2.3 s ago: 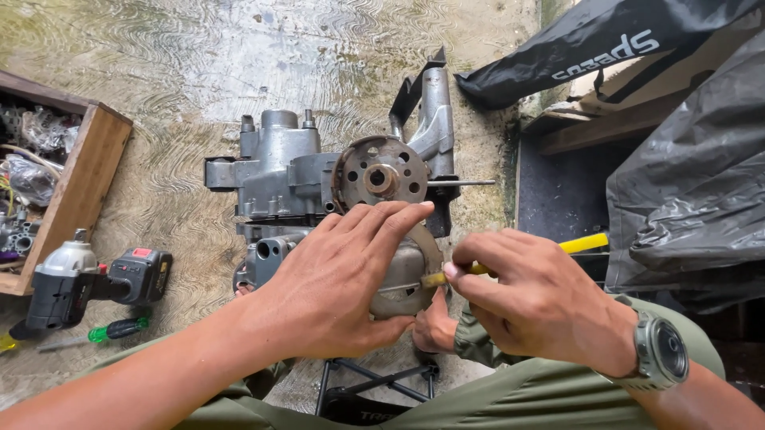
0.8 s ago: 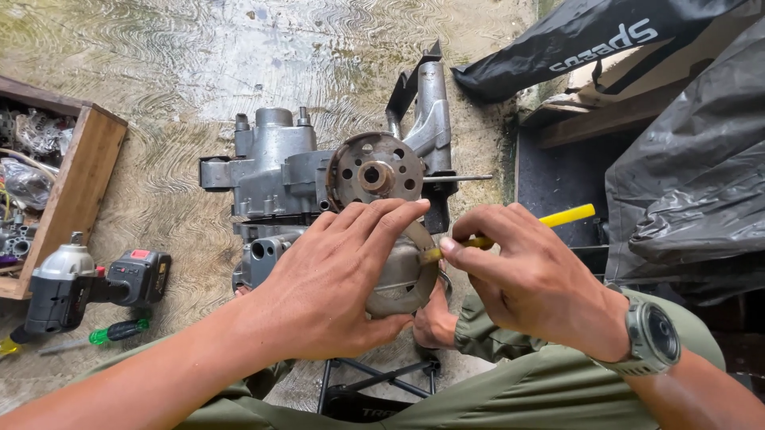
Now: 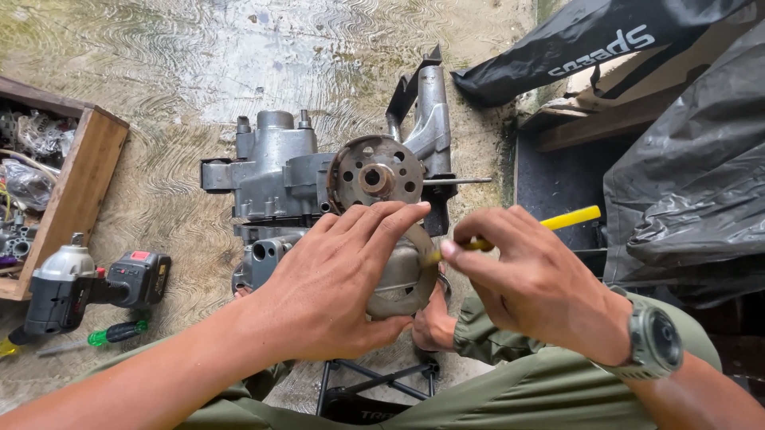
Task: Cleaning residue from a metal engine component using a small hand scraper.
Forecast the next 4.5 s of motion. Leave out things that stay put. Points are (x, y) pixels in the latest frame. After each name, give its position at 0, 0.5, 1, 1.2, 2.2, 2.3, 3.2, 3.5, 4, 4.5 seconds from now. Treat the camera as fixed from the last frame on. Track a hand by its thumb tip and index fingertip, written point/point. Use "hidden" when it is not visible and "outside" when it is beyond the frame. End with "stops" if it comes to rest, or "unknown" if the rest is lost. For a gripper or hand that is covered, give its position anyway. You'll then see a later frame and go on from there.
yellow-handled scraper: (512, 235) (507, 244) (506, 243) (507, 236) (502, 235) (501, 235) (511, 251) (514, 252) (508, 247) (513, 254)
right hand: (471, 252)/(447, 251) (468, 267)/(448, 268) (468, 270)/(450, 272) (471, 254)/(448, 249) (449, 259)/(435, 252) (450, 259)/(436, 252) (456, 260)/(442, 256) (455, 264)/(446, 264) (451, 259)/(438, 250) (454, 264)/(441, 267)

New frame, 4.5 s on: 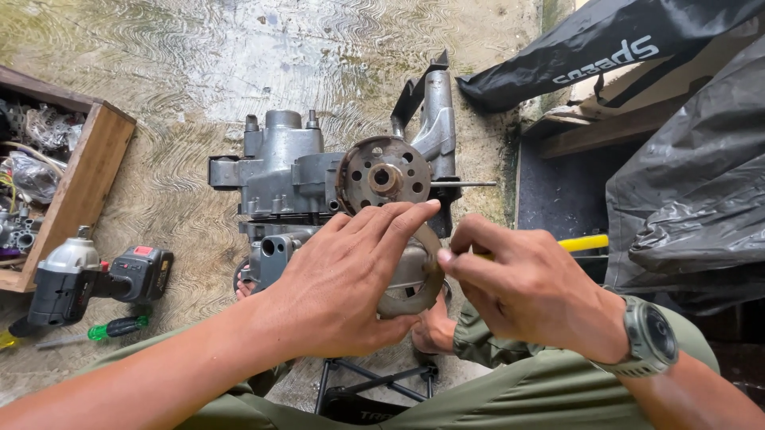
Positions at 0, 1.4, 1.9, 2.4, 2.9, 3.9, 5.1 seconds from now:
yellow-handled scraper: (520, 254) (516, 254) (516, 244) (522, 257) (515, 254) (516, 249) (541, 235)
right hand: (461, 263)/(448, 265) (459, 263)/(447, 260) (461, 252)/(448, 250) (465, 273)/(459, 278) (456, 265)/(447, 260) (460, 263)/(445, 258) (495, 246)/(477, 235)

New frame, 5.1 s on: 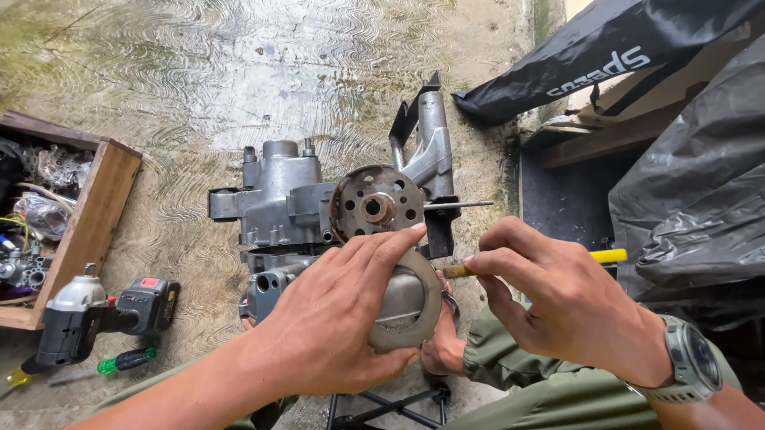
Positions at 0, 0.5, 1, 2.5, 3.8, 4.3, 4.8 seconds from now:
yellow-handled scraper: (534, 264) (508, 277) stops
right hand: (488, 276)/(468, 266) (466, 287)/(450, 286) (465, 292)/(451, 294) (461, 292)/(452, 290) (461, 299)/(457, 303) (460, 299)/(457, 304) (460, 289)/(447, 291)

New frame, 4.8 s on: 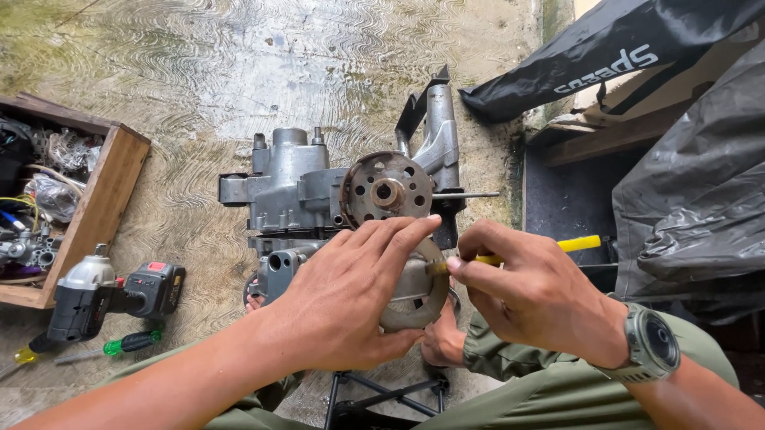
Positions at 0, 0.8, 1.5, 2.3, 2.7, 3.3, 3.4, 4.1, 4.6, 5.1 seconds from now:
right hand: (467, 269)/(455, 270) (465, 274)/(460, 280) (464, 275)/(463, 280) (465, 278)/(464, 282) (465, 273)/(459, 276) (468, 274)/(464, 277) (478, 285)/(475, 298) (467, 271)/(466, 278) (471, 269)/(468, 275) (471, 267)/(465, 269)

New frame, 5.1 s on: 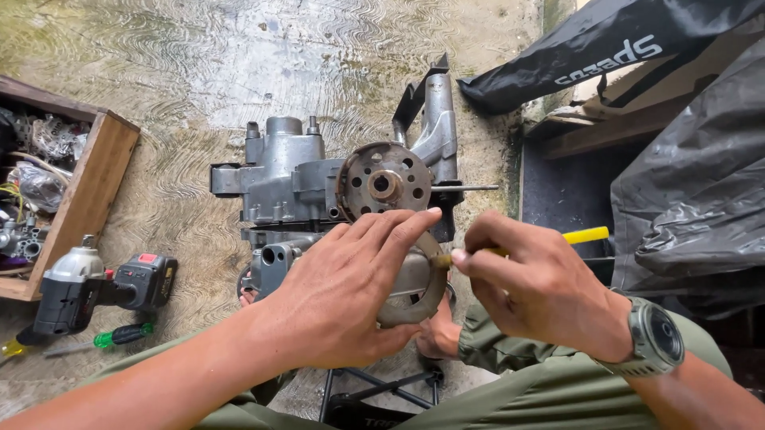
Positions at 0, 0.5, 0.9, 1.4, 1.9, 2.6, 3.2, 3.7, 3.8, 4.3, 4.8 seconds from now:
yellow-handled scraper: (520, 247) (519, 256) (522, 259) (523, 258) (521, 257) (522, 260) (519, 256) (518, 257) (514, 270) (514, 272) (531, 250)
right hand: (470, 263)/(465, 264) (460, 273)/(473, 281) (461, 278)/(477, 283) (463, 274)/(475, 278) (470, 266)/(466, 266) (467, 274)/(467, 276) (471, 269)/(468, 270) (468, 270)/(469, 272) (462, 289)/(472, 295) (458, 294)/(477, 300) (487, 264)/(475, 264)

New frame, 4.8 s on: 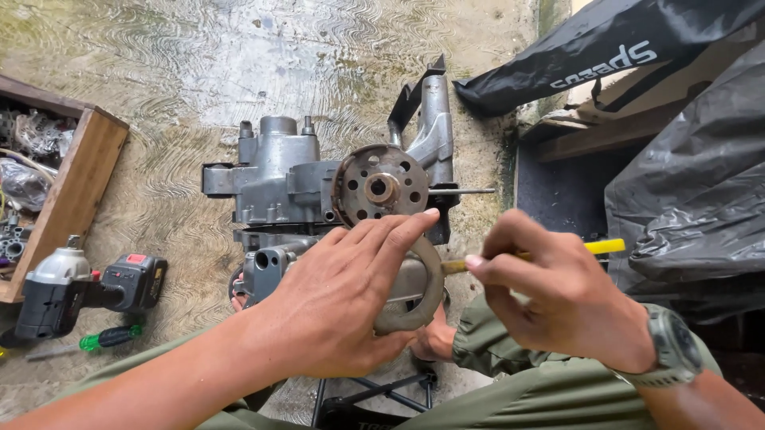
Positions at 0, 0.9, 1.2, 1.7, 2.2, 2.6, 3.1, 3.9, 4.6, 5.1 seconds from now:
yellow-handled scraper: (532, 257) (517, 271) (512, 276) (513, 279) (522, 268) (521, 272) (508, 293) (504, 287) (519, 268) (516, 279)
left hand: (414, 339)/(434, 210) (411, 331)/(430, 208) (412, 334)/(429, 209) (423, 331)/(426, 207) (422, 332)/(425, 207) (422, 331)/(426, 208) (413, 335)/(431, 213) (425, 327)/(433, 213) (430, 333)/(435, 211) (433, 328)/(433, 210)
right hand: (486, 270)/(474, 271) (472, 292)/(465, 291) (466, 304)/(455, 298) (462, 300)/(463, 300) (469, 279)/(468, 282) (470, 281)/(463, 283) (457, 316)/(470, 320) (462, 302)/(451, 298) (472, 278)/(460, 270) (462, 287)/(458, 287)

